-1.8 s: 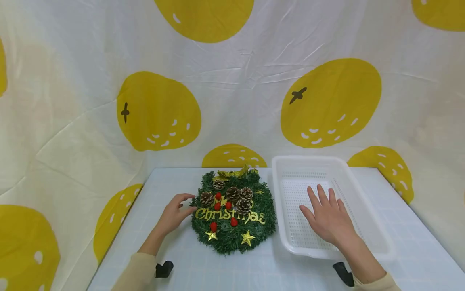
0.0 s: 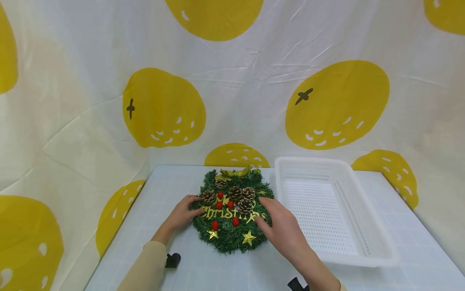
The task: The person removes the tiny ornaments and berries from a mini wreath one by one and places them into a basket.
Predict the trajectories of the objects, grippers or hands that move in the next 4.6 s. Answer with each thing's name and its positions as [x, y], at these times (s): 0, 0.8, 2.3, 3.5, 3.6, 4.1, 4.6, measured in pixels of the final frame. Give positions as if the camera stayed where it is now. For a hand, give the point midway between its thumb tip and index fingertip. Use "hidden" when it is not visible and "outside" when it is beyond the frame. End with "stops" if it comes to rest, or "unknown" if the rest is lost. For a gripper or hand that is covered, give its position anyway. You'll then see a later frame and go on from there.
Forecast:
small red berry: [235, 221] [235, 221] [234, 221] [231, 215] [231, 211] [248, 176] [272, 157]
right hand: [256, 211] [237, 217] [232, 223] [228, 217] [228, 213] [245, 178] [270, 157]

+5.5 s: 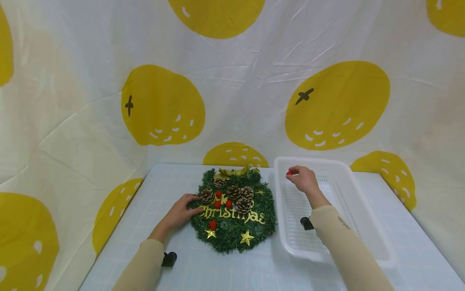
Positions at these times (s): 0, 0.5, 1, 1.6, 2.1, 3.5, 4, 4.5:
small red berry: [289, 173] [287, 181] [287, 183] [287, 196] stops
right hand: [289, 174] [287, 182] [286, 185] [286, 184] [285, 176] [238, 193] [235, 199] [238, 202]

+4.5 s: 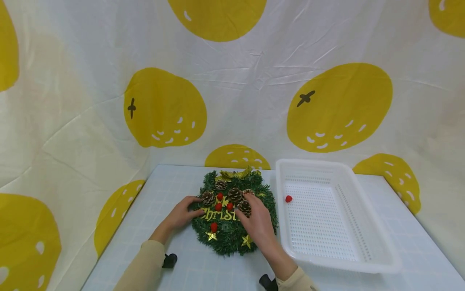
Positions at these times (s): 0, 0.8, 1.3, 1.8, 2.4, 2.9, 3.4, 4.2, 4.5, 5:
white-tipped pine cone: [244, 208] [244, 208] [244, 207] [244, 207] [242, 206] [239, 200] [245, 182] [272, 163] [283, 160] [296, 165]
right hand: [239, 204] [240, 208] [241, 208] [241, 207] [237, 205] [231, 199] [238, 180] [266, 160] [278, 157] [292, 163]

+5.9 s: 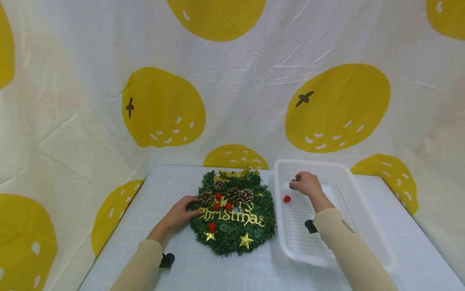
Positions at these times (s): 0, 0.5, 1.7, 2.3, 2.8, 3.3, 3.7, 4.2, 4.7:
right hand: [294, 182] [293, 182] [265, 173] [235, 192] [220, 207] [210, 223] [208, 227] [206, 230] [207, 232]

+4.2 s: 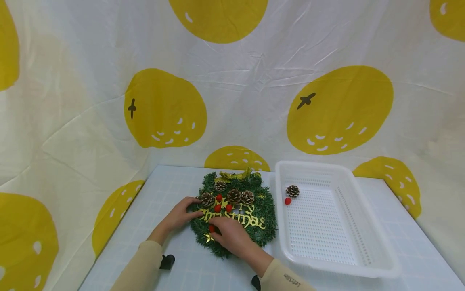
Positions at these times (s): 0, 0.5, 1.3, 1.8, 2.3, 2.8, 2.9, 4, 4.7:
small red berry: [211, 228] [211, 228] [215, 213] [231, 182] [250, 168] [270, 163] [274, 164] [304, 178] [297, 184]
right hand: [207, 232] [207, 233] [210, 217] [227, 185] [247, 170] [267, 163] [271, 163] [301, 179] [299, 178]

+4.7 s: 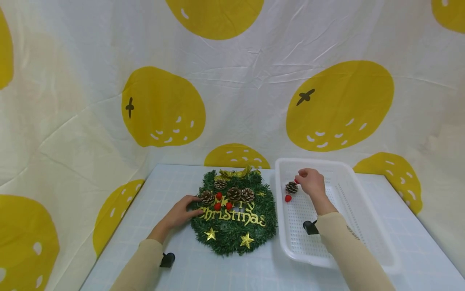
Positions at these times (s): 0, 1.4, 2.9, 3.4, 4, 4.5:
right hand: [299, 175] [249, 164] [227, 197] [227, 205] stops

